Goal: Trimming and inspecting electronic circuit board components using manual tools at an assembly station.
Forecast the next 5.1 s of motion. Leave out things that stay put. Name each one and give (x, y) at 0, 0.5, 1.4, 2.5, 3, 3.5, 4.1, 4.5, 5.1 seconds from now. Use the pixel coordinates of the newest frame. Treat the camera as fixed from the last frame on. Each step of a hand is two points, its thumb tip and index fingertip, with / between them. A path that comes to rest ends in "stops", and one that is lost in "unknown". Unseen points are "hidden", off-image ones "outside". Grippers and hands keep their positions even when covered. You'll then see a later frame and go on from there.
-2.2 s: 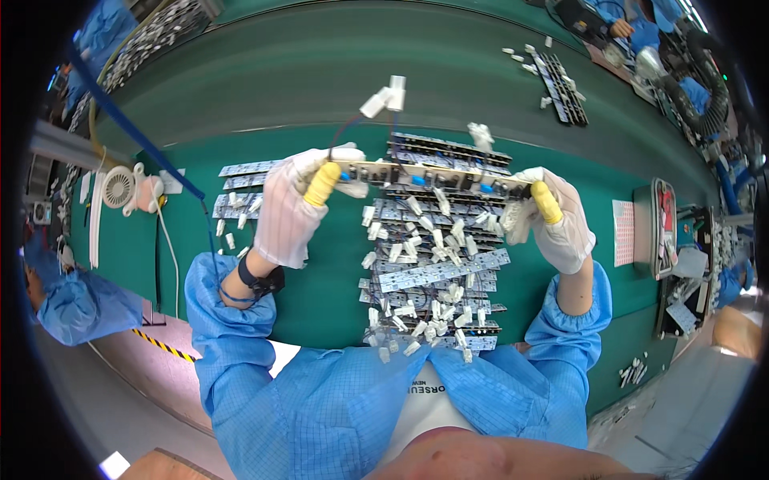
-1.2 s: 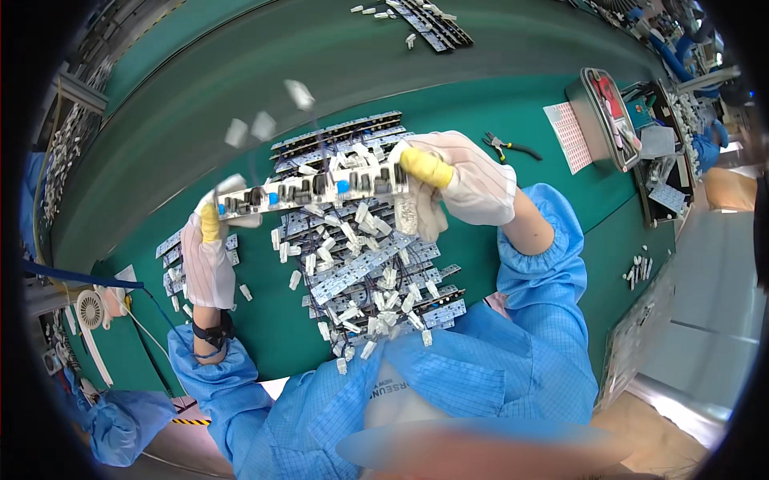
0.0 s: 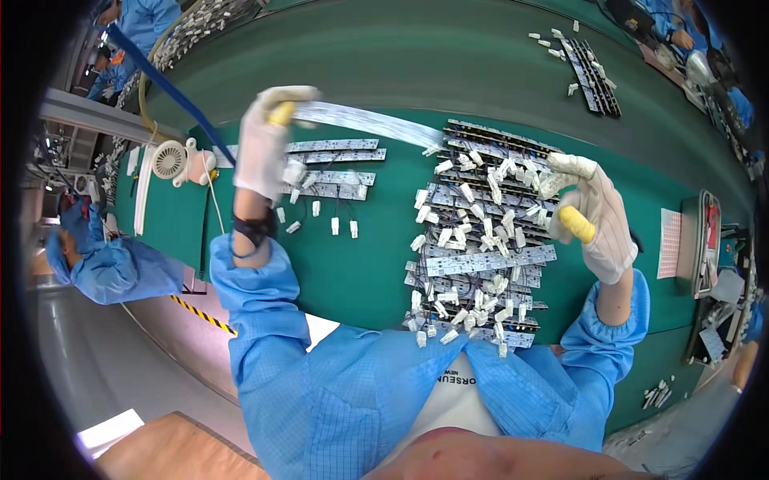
long white LED circuit board with wired connectors: (367, 121) (322, 142) hidden hidden hidden hidden hidden hidden hidden
small bunch of LED circuit boards: (327, 169) (327, 164) (325, 68) stops
bunch of dark circuit boards with white connectors: (591, 77) (591, 77) (558, 52) (503, 129) (485, 139) stops
long white LED circuit board with wired connectors: hidden hidden hidden hidden (506, 99) (480, 113) (478, 99) (490, 111) (462, 110)
left hand: (297, 102)/(309, 91) (315, 190)/(303, 148) (489, 223)/(528, 164) (458, 175)/(478, 121) (364, 109)/(398, 97) (351, 107)/(382, 99) (415, 134)/(435, 145) (414, 138)/(441, 126) (354, 117)/(358, 91)
right hand: (564, 213)/(557, 159) (580, 196)/(560, 163) (573, 84)/(575, 59) (550, 110)/(533, 91) (566, 110)/(563, 99) (511, 113)/(509, 101) (506, 98)/(507, 89) (539, 120)/(541, 108) (507, 114)/(507, 99)

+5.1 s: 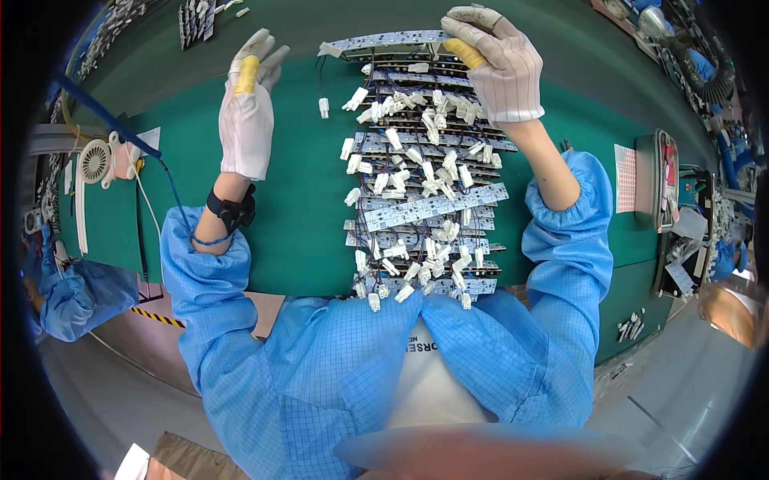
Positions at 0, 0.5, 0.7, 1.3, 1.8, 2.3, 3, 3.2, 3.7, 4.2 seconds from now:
long white LED circuit board with wired connectors: (390, 40) (402, 26) (404, 13) (406, 50) (398, 73) (436, 113) (443, 129) (437, 125) (429, 126) (445, 128)
left hand: (258, 68)/(262, 37) (331, 108)/(346, 99) (249, 108)/(300, 82) (334, 64)/(345, 49) (294, 87)/(309, 43) (339, 142)/(336, 77) (344, 185)/(334, 100) (334, 187)/(333, 98) (308, 165)/(318, 92) (298, 159)/(313, 77)
right hand: (449, 41)/(448, 24) (466, 33)/(466, 16) (509, 46)/(487, 13) (485, 65)/(489, 33) (524, 90)/(539, 48) (570, 131)/(526, 89) (577, 128)/(548, 103) (583, 132)/(548, 104) (572, 139)/(542, 107) (594, 161)/(544, 107)

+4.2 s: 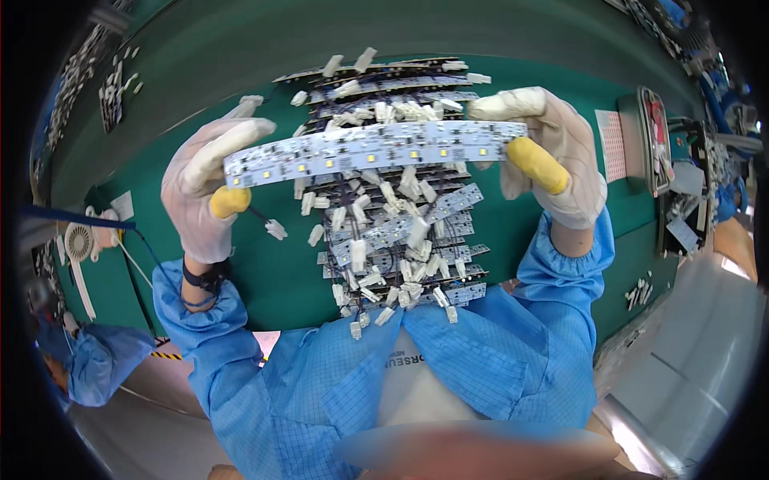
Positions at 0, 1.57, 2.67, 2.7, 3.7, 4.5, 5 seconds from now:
long white LED circuit board with wired connectors: (375, 146) (357, 142) (356, 123) (354, 124) (355, 118) (191, 152) (191, 152)
long white LED circuit board with wired connectors: (348, 67) (348, 67) (348, 67) (348, 67) (348, 67) (349, 63) (322, 16)
left hand: (248, 207)/(253, 122) (259, 145)/(249, 100) (238, 167)/(241, 105) (236, 186)/(242, 111) (213, 140)/(263, 96) (208, 144)/(217, 117) (210, 145)/(248, 139)
right hand: (543, 144)/(487, 96) (514, 157)/(486, 101) (492, 113)/(463, 79) (488, 101)/(462, 73) (481, 112)/(468, 101) (439, 26)/(415, 8) (426, 28)/(409, 3)

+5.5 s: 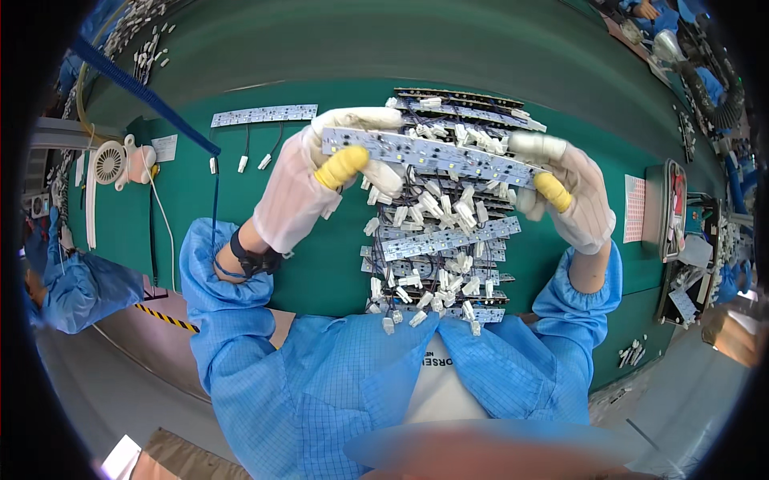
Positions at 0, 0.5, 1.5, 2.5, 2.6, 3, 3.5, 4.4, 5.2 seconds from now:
long white LED circuit board with wired connectors: (433, 156) (453, 148) (472, 154) (452, 180) (451, 180) stops
cutting pliers with black and yellow handles: hidden hidden hidden (513, 189) (503, 189) (496, 185) (495, 177) stops
left hand: (366, 144)/(386, 126) (381, 194)/(382, 125) (353, 167)/(366, 112) (390, 196)/(392, 137) (387, 194)/(391, 139) (384, 177)/(386, 130) (389, 186)/(388, 133) (390, 191)/(390, 129) (388, 194)/(388, 129)
right hand: (550, 174)/(528, 136) (575, 162)/(550, 133) (595, 179)/(545, 148) (503, 217)/(523, 169) (499, 216)/(522, 173) (493, 208)/(508, 173) (490, 199)/(517, 158) (489, 197)/(511, 150) (491, 200)/(511, 151)

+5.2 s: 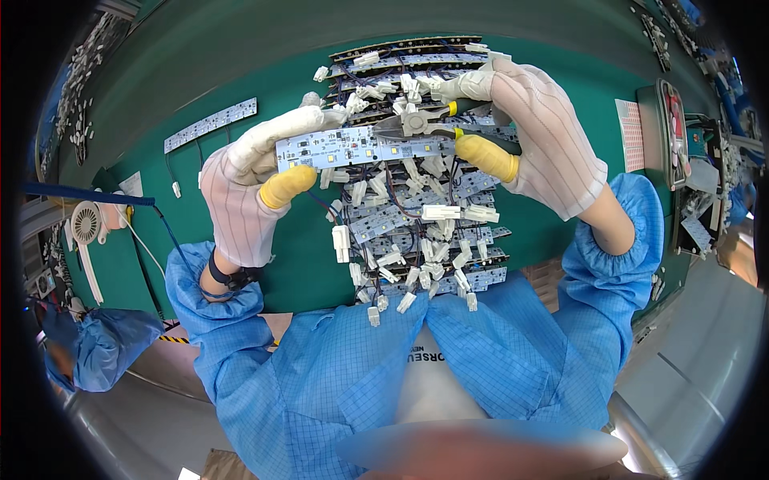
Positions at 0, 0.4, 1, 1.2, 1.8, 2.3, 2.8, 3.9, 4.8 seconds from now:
long white LED circuit board with wired connectors: (392, 144) (392, 145) (387, 151) (393, 143) (394, 149) (378, 148) (400, 158) (366, 159) (413, 158)
cutting pliers with black and yellow handles: (449, 122) (450, 123) (463, 136) (458, 126) (442, 124) (410, 116) (428, 133) (410, 125) (449, 135)
left hand: (319, 182)/(313, 107) (322, 187)/(316, 108) (336, 218)/(327, 133) (331, 188)/(329, 118) (327, 171)/(325, 113) (294, 150)/(295, 116) (310, 158)/(321, 135) (288, 150)/(289, 125) (332, 166)/(336, 132)
right hand: (455, 154)/(465, 92) (456, 153)/(464, 92) (465, 167)/(462, 103) (459, 158)/(459, 87) (451, 148)/(455, 87) (418, 150)/(420, 98) (439, 156)/(436, 112) (419, 159)/(425, 112) (461, 160)/(450, 103)

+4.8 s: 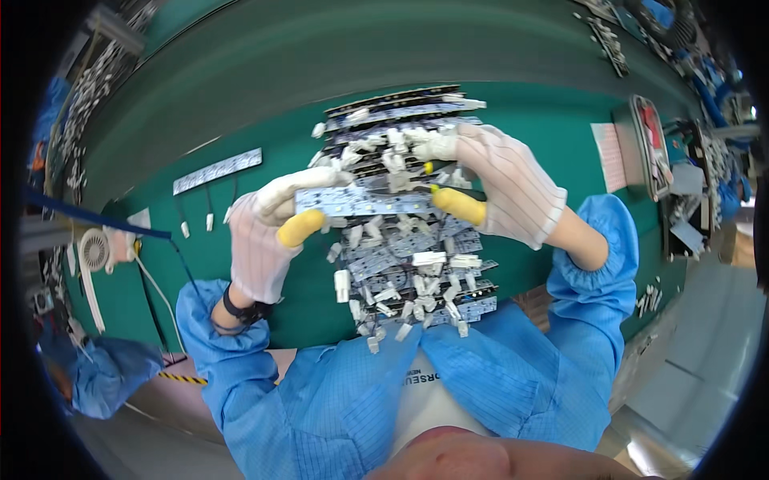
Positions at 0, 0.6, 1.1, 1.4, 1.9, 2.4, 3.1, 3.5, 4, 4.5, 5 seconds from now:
long white LED circuit board with wired connectors: (396, 202) (387, 197) (387, 198) (386, 198) (386, 202) (388, 206) (386, 209) (388, 210) (363, 206) (346, 127) (287, 71)
cutting pliers with black and yellow handles: (427, 179) (419, 182) (420, 176) (415, 182) (413, 175) (400, 182) (400, 184) (395, 180) (379, 172) (539, 137) (539, 157)
left hand: (326, 211)/(329, 181) (324, 215)/(326, 175) (330, 215)/(328, 176) (328, 215)/(329, 178) (330, 217)/(330, 177) (335, 218)/(331, 177) (333, 223)/(332, 173) (327, 218)/(318, 177) (290, 206)/(308, 170) (201, 166)/(232, 132) (159, 180)/(178, 136)
right hand: (439, 200)/(426, 150) (434, 201)/(422, 153) (433, 200)/(423, 153) (427, 203)/(417, 155) (424, 201)/(417, 152) (411, 205)/(403, 153) (413, 208)/(404, 160) (407, 198)/(392, 157) (383, 194)/(388, 155) (539, 148)/(547, 124) (462, 74)/(450, 46)

